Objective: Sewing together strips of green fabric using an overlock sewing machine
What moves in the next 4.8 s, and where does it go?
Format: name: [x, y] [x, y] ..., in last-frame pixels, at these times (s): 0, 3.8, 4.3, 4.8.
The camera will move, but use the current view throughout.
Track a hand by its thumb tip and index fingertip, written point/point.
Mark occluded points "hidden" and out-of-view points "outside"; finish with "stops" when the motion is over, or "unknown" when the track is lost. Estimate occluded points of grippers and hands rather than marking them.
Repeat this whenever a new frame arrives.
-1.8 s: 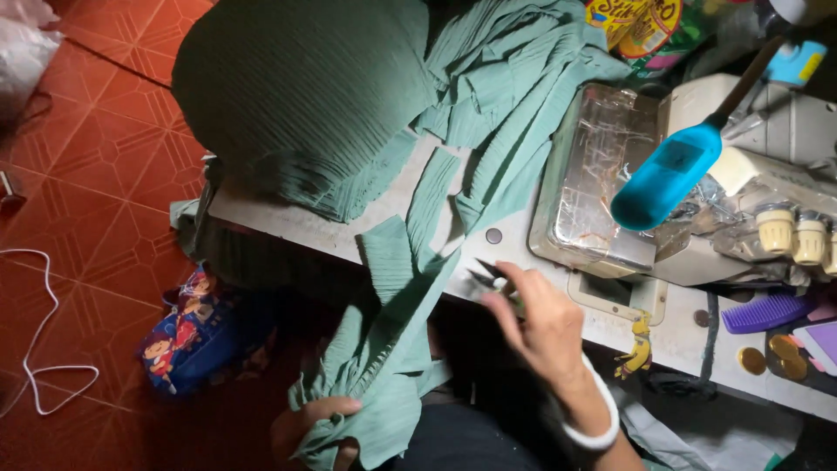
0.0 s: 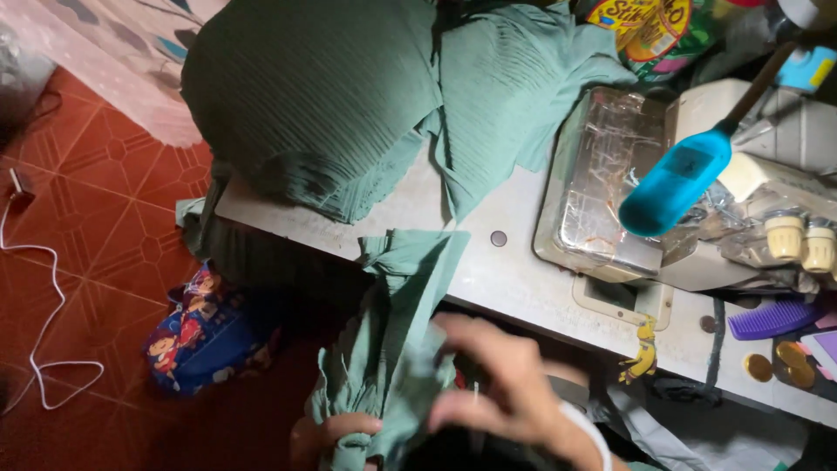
bundle of green fabric pieces: [386, 366] hidden hidden [416, 372]
chain of sewn green fabric pieces: [510, 92] [510, 92] [520, 90] [536, 127]
right hand: [440, 407]/[441, 341] [454, 244]/[454, 239] [468, 267]/[455, 250] [430, 465]/[389, 461]

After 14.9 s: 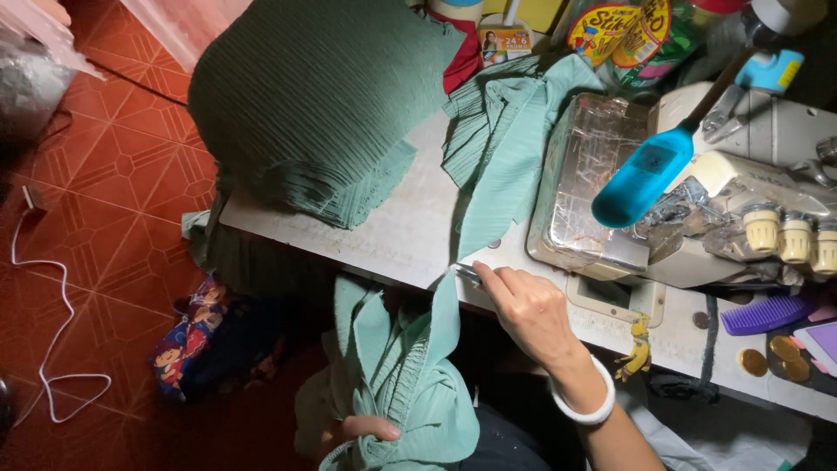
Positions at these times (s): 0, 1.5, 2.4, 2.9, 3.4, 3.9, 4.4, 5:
green-handled thread snips: [471, 273] hidden [490, 263] [673, 439] outside outside [658, 426] [475, 273]
bundle of green fabric pieces: [399, 386] [370, 379] [460, 385] [501, 388] outside outside [626, 446] hidden
green fabric strip: hidden hidden hidden hidden hidden hidden [478, 185] [376, 323]
right hand: [496, 274]/[478, 266] outside/[381, 442] [495, 273]/[495, 260] [653, 462]/[651, 384] outside outside [676, 414]/[647, 422] [482, 289]/[482, 263]

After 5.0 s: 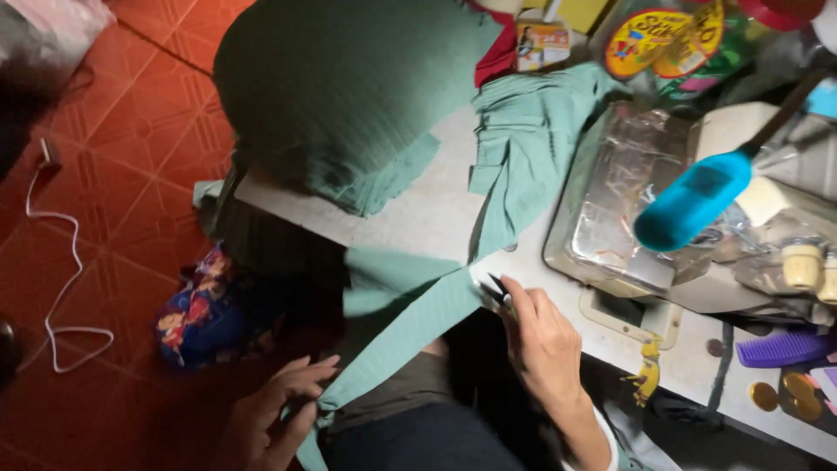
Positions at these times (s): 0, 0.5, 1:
green-handled thread snips: [498, 292] [465, 268] hidden
chain of sewn green fabric pieces: [530, 144] [530, 144] [494, 184]
green fabric strip: [392, 334] [388, 350] [327, 359]
left hand: [314, 401]/[323, 397] [325, 415]/[335, 408] [397, 378]/[398, 338]
right hand: [504, 309]/[507, 283] [504, 284]/[478, 258] [453, 376]/[424, 358]

